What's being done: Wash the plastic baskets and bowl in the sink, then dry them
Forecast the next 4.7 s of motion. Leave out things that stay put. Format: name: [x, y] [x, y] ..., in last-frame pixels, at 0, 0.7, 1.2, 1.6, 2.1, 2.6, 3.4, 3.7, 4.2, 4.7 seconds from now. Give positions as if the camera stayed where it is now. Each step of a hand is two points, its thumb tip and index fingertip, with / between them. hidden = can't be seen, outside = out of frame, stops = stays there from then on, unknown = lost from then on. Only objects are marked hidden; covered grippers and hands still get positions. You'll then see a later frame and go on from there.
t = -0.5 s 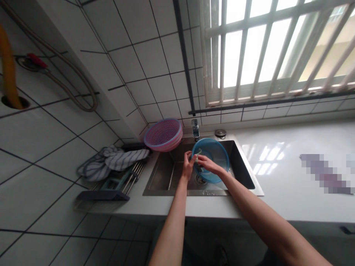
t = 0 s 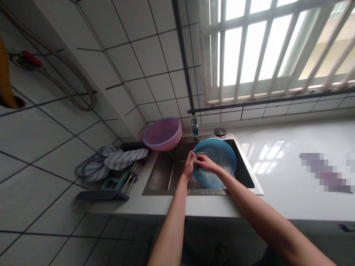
blue plastic basket: [214, 163] [213, 163] [213, 161] [214, 161] [220, 157] [216, 162] [204, 153] [216, 161] [208, 154] [212, 160]
green dishcloth: [197, 158] [198, 154] [193, 164] [197, 155] [202, 151] [204, 150] [191, 164] [202, 154] [196, 160] [211, 147]
left hand: [193, 152]/[195, 149] [195, 153]/[195, 151] [189, 151]/[199, 155] [192, 152]/[197, 151] [197, 155]/[199, 156] [199, 155]/[202, 151] [189, 151]/[198, 156] [198, 155]/[204, 153] [191, 151]/[196, 149] [195, 154]/[198, 150]
right hand: [195, 161]/[195, 161] [198, 152]/[198, 155] [190, 162]/[193, 166] [194, 158]/[196, 159] [199, 150]/[200, 151] [205, 145]/[204, 147] [192, 167]/[193, 167] [201, 148]/[201, 148] [196, 163]/[199, 157] [214, 143]/[214, 144]

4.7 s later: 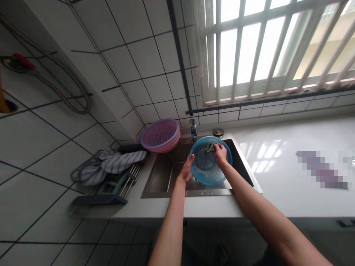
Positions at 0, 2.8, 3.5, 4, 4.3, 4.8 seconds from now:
blue plastic basket: [211, 160] [203, 160] [206, 159] [206, 160] [211, 167] [201, 160]
green dishcloth: [210, 148] [210, 153] [195, 164] [204, 168] [199, 158] [197, 163]
left hand: [194, 155]/[197, 151] [188, 152]/[192, 154] [190, 151]/[195, 153] [192, 153]/[192, 150] [196, 154]/[200, 155] [189, 152]/[188, 150]
right hand: [213, 144]/[213, 145] [205, 151]/[208, 154] [201, 168]/[197, 170] [206, 171]/[205, 169] [203, 161]/[196, 158] unknown

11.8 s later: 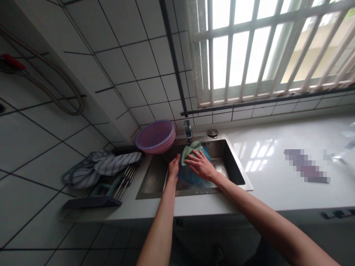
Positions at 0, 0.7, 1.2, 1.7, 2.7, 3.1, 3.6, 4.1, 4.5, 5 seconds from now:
green dishcloth: [191, 151] [197, 154] [191, 155] [191, 151] [192, 153] [195, 153] [199, 150] [192, 156] [199, 155] [198, 153]
left hand: [180, 155]/[183, 160] [181, 156]/[182, 156] [181, 153]/[183, 162] [183, 154]/[185, 161] [180, 154]/[183, 161] [180, 155]/[182, 162] [188, 156]/[189, 161] [182, 158]/[185, 159] [182, 154]/[184, 164] [182, 154]/[182, 165]
right hand: [189, 168]/[183, 163] [198, 158]/[197, 151] [193, 161]/[189, 154] [191, 167]/[183, 163] [192, 167]/[183, 163] [199, 156]/[195, 150] [202, 153]/[198, 147] [193, 164]/[186, 157] [203, 155]/[198, 150] [201, 155]/[197, 149]

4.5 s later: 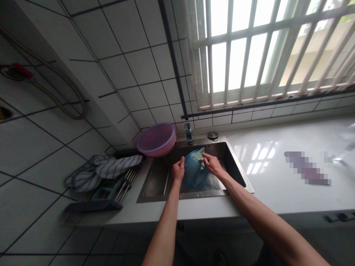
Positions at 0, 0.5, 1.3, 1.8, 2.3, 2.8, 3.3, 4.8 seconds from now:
green dishcloth: [200, 157] [199, 156] [197, 157] [204, 156] [190, 157] [208, 152] [197, 158] [192, 161]
left hand: [183, 156]/[185, 167] [183, 156]/[183, 167] [187, 162]/[189, 156] [182, 156]/[182, 168] [184, 156]/[187, 166] [194, 162]/[196, 161] [191, 161]/[194, 161] [185, 158]/[187, 166]
right hand: [204, 157]/[199, 153] [202, 157]/[198, 151] [200, 161]/[198, 153] [206, 155]/[203, 152] [192, 168]/[186, 162] [211, 154]/[208, 150] [199, 164]/[195, 156] [195, 165]/[190, 159]

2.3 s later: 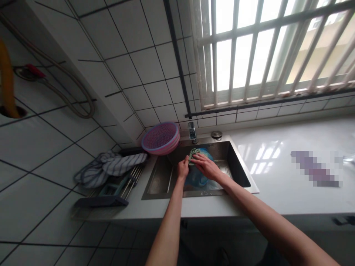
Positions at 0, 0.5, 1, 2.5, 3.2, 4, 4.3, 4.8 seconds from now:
green dishcloth: [194, 155] [211, 151] [201, 156] [195, 159] [199, 154] [198, 155] [205, 153] [201, 152]
left hand: [188, 154]/[190, 164] [197, 160]/[199, 160] [195, 160]/[197, 159] [188, 156]/[190, 164] [189, 158]/[191, 155] [185, 155]/[188, 164] [183, 155]/[184, 166] [186, 155]/[187, 164]
right hand: [195, 166]/[190, 160] [214, 153]/[211, 149] [202, 162]/[198, 155] [198, 163]/[193, 158] [202, 157]/[200, 151] [195, 167]/[190, 164] [205, 155]/[200, 150] [201, 157]/[197, 152]

